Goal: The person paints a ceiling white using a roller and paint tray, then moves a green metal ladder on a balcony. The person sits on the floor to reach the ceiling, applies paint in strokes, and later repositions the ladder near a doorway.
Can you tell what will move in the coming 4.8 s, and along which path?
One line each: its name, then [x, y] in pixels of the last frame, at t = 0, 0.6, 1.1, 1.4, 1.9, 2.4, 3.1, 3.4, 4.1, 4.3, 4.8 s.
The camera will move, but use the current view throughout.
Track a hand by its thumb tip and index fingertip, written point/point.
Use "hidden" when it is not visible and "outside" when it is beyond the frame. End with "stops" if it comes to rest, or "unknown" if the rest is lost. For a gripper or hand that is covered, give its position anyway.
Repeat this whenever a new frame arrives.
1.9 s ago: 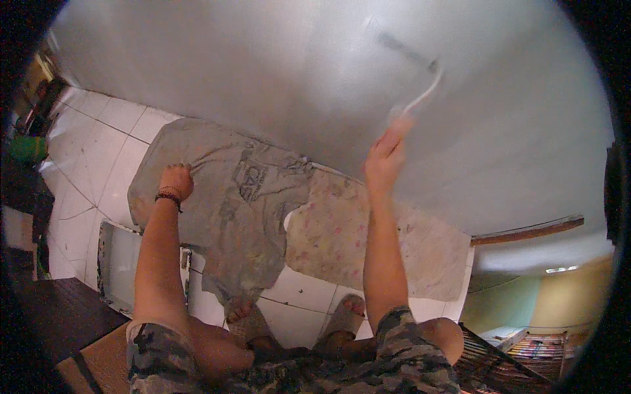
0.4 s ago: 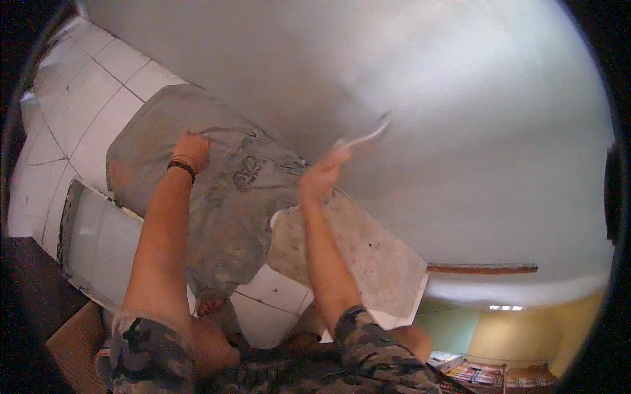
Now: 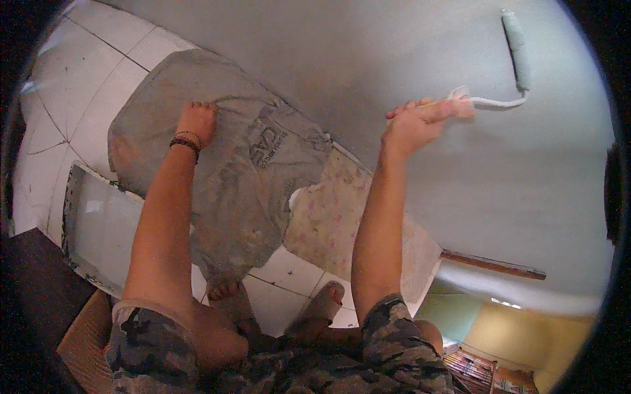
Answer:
small paint roller: [493, 102] [405, 122] [331, 156] [341, 148] [398, 151] [372, 170] [347, 165] [442, 120] [518, 149] [528, 148] hidden
left hand: [212, 124]/[213, 113] [226, 124]/[226, 112] [231, 113]/[231, 102] [251, 113]/[251, 99] [257, 104]/[255, 91] [226, 99]/[224, 86] [187, 108]/[183, 93] [187, 105]/[181, 91] [176, 106]/[172, 90] [185, 106]/[181, 88] [226, 105]/[223, 88]
right hand: [425, 109]/[421, 104] [365, 139]/[344, 145] [317, 176]/[304, 194] [336, 166]/[319, 184] [377, 179]/[349, 192] [354, 185]/[351, 182] [329, 183]/[322, 189] [407, 143]/[392, 142] [488, 158]/[463, 154] [503, 154]/[486, 139] [587, 148]/[560, 143]

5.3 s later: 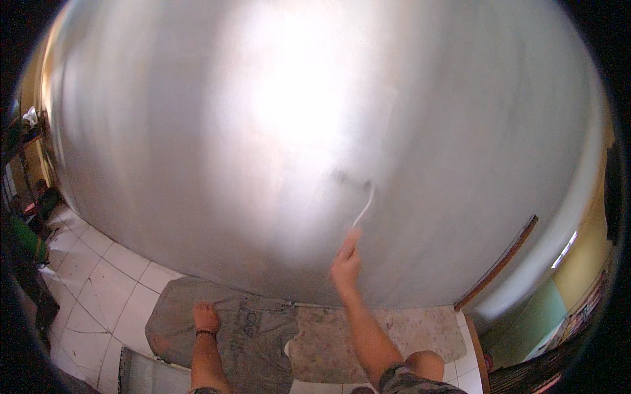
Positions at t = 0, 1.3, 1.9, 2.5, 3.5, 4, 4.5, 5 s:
small paint roller: [363, 210] [362, 249] [326, 243] [298, 247] [306, 334] [222, 391] outside outside
left hand: [215, 313]/[210, 306] [218, 313]/[210, 303] [214, 312]/[208, 302] [207, 310]/[202, 302] [242, 296]/[240, 295] [241, 298]/[239, 296] [242, 297]/[239, 295] [264, 300]/[261, 304]
right hand: [345, 242]/[344, 242] [361, 271]/[363, 268] [327, 263]/[333, 253] [301, 265]/[304, 256] [335, 345]/[341, 352] [234, 304]/[244, 302] [232, 330]/[238, 326] [281, 300]/[278, 302]

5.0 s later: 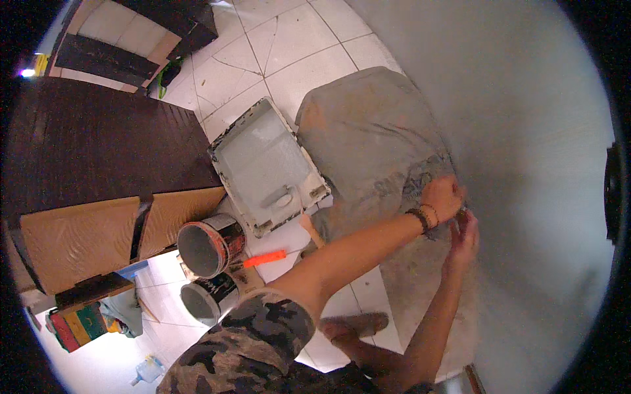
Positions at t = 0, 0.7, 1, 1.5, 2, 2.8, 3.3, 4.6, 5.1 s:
left hand: [462, 192]/[454, 188] [126, 359]/[137, 334] outside outside unknown
right hand: [474, 219]/[467, 209] [477, 389]/[472, 381] outside/[508, 349] unknown

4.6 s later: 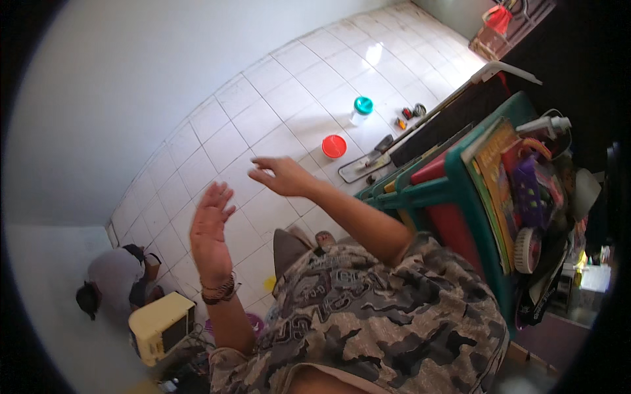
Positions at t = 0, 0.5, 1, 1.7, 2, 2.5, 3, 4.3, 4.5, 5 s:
left hand: [217, 216]/[221, 194] [202, 143]/[204, 146] outside outside outside outside outside [554, 47]/[555, 51] [565, 59]/[567, 64] [574, 64]/[573, 65]
right hand: [253, 176]/[256, 164] [363, 164]/[365, 173] outside outside outside outside [479, 1]/[484, 9] [569, 65]/[572, 73] [567, 59]/[570, 65] [570, 58]/[571, 61]

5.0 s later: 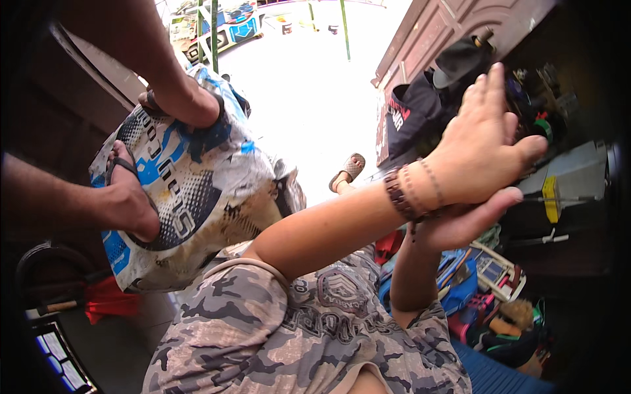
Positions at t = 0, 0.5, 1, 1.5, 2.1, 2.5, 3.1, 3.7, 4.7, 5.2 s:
green metal ladder: [276, 25] [276, 25] [276, 25] [276, 25] [276, 25] [276, 25] [276, 25] outside outside outside
left hand: [535, 146]/[483, 73] outside outside outside outside outside outside outside [243, 46]/[242, 50] [244, 6]/[243, 7]
right hand: [521, 197]/[499, 113] outside outside outside outside outside outside outside outside outside

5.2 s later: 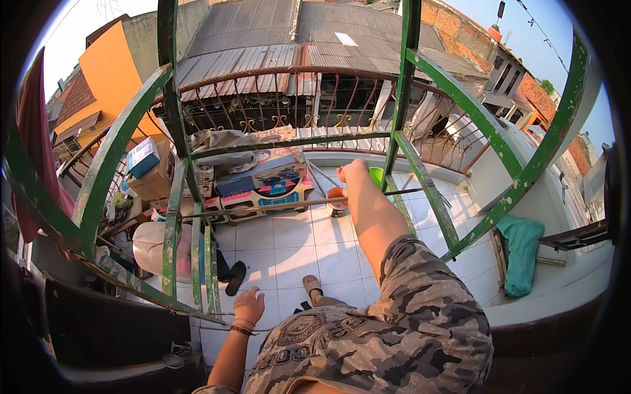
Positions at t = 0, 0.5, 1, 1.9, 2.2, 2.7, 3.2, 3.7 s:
green metal ladder: [291, 158] [299, 161] [303, 195] [229, 210] [245, 91] [299, 10] outside outside
left hand: [260, 294]/[258, 292] [270, 136]/[268, 120] [266, 172]/[261, 162] [91, 288]/[58, 291] [99, 254]/[75, 249] [110, 231]/[93, 227] [114, 234]/[98, 232] [111, 237]/[95, 233]
right hand: [359, 165]/[351, 165] [382, 117]/[366, 112] [350, 171]/[343, 173] [244, 139]/[243, 140] outside unknown

